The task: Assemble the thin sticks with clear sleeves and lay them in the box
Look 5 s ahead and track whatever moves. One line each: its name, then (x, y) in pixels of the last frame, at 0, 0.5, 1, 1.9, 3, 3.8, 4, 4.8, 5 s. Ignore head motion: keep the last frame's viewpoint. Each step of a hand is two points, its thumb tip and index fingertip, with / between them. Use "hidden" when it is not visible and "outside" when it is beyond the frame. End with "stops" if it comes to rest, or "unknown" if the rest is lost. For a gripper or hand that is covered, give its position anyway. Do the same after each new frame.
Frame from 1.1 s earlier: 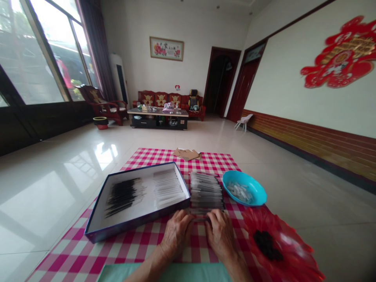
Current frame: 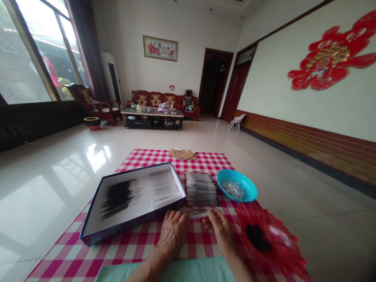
clear pen barrel: (197, 216) (184, 224) (184, 225) (182, 225) (184, 225) (183, 225) (184, 225) (179, 222) (177, 219)
left hand: (186, 220)/(190, 219) (189, 223)/(192, 225) (192, 224)/(192, 226) (191, 222)/(191, 225) (191, 223)/(190, 227) (191, 223)/(191, 228) (191, 223)/(191, 228) (180, 213)/(182, 212) (178, 211)/(180, 209)
right hand: (209, 211)/(207, 212) (198, 217)/(196, 220) (198, 219)/(196, 220) (198, 221)/(195, 216) (198, 220)/(196, 213) (198, 219)/(195, 217) (199, 216)/(196, 214) (181, 249)/(179, 243) (176, 252)/(175, 239)

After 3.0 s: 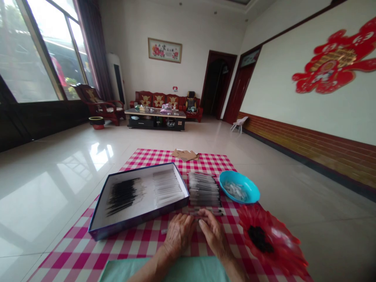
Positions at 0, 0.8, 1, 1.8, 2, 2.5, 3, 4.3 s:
clear pen barrel: (187, 224) (186, 224) (187, 224) (182, 221) (180, 218) (175, 210) (175, 209) hidden
left hand: (194, 222)/(193, 226) (193, 222)/(193, 227) (194, 222)/(193, 227) (183, 212)/(185, 211) (182, 210)/(183, 208) (181, 203)/(181, 207) (181, 202)/(179, 210) (195, 225)/(193, 228)
right hand: (201, 219)/(199, 213) (201, 219)/(198, 216) (202, 216)/(199, 214) (184, 247)/(182, 241) (179, 249)/(179, 237) (170, 242)/(167, 222) unknown

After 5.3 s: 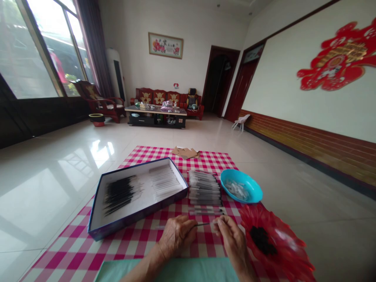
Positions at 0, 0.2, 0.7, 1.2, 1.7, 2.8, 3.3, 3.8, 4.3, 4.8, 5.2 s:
clear pen barrel: (179, 226) (178, 226) (172, 225) (148, 215) (97, 203) (98, 197) (188, 232) (206, 233) (193, 222) (196, 229) (194, 229)
thin black pen refill: (203, 224) (207, 221) (207, 224) (179, 207) hidden hidden hidden hidden hidden hidden hidden
left hand: (194, 227)/(194, 233) (193, 227)/(198, 224) (194, 228)/(194, 228) (170, 212)/(169, 215) (119, 205)/(122, 206) (125, 196)/(126, 199) (217, 266)/(222, 257) (207, 265)/(214, 254) (195, 225)/(199, 225) (201, 227)/(200, 237) (201, 226)/(202, 236)
right hand: (220, 219)/(217, 222) (224, 217)/(220, 218) (228, 218)/(224, 218) (215, 221)/(215, 213) (206, 227)/(206, 219) (208, 225)/(204, 222) (208, 230)/(201, 225) unknown

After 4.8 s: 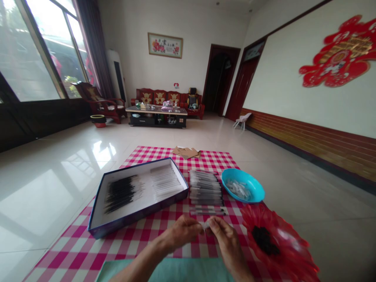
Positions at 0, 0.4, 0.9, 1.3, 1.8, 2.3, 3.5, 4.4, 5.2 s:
small clear pen cap: (207, 225) (207, 221) (207, 226) (214, 216) (239, 182) hidden hidden hidden hidden
clear pen barrel: (208, 212) (208, 212) (208, 212) (208, 212) (208, 212) (208, 212) (207, 212) (200, 224) (190, 216)
left hand: (201, 227)/(201, 237) (202, 226)/(202, 236) (202, 227)/(203, 239) (198, 226)/(198, 238) (195, 223)/(200, 229) (194, 224)/(200, 228) (178, 185)/(179, 185) (200, 217)/(202, 218) (192, 208)/(193, 209)
right hand: (211, 221)/(208, 225) (211, 220)/(205, 216) (217, 220)/(213, 218) (218, 215)/(214, 212) (240, 180)/(240, 183) (209, 216)/(208, 214) (211, 222)/(205, 212) (200, 225)/(200, 218) (211, 219)/(203, 217)

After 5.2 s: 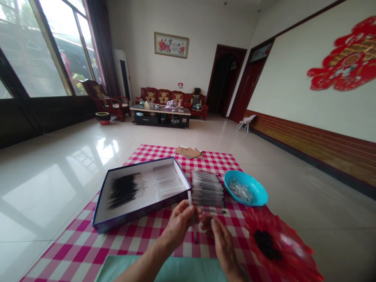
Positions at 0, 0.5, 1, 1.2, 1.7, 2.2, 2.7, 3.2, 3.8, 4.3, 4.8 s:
clear pen barrel: (193, 216) (197, 211) (190, 226) stops
left hand: (195, 208)/(196, 210) (193, 205)/(192, 211) (202, 225)/(203, 231) (201, 224)/(201, 229) stops
right hand: (214, 221)/(205, 218) (214, 220)/(211, 217) (209, 221)/(205, 222) (208, 220)/(206, 224) (208, 222)/(205, 218) stops

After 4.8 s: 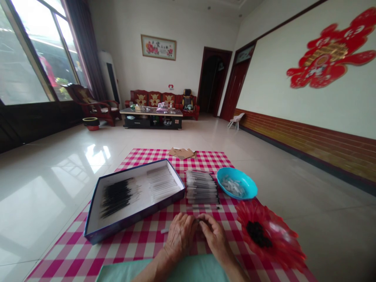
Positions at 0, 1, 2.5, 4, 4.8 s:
clear pen barrel: (184, 226) (181, 226) (177, 225) hidden (193, 212)
left hand: (194, 223)/(196, 228) (194, 223)/(199, 217) (196, 224)/(195, 228) (133, 175)/(130, 171) (181, 199)/(178, 199)
right hand: (200, 220)/(199, 217) (206, 217)/(203, 215) (227, 213)/(222, 211) (208, 219)/(205, 216) (213, 218)/(205, 218)

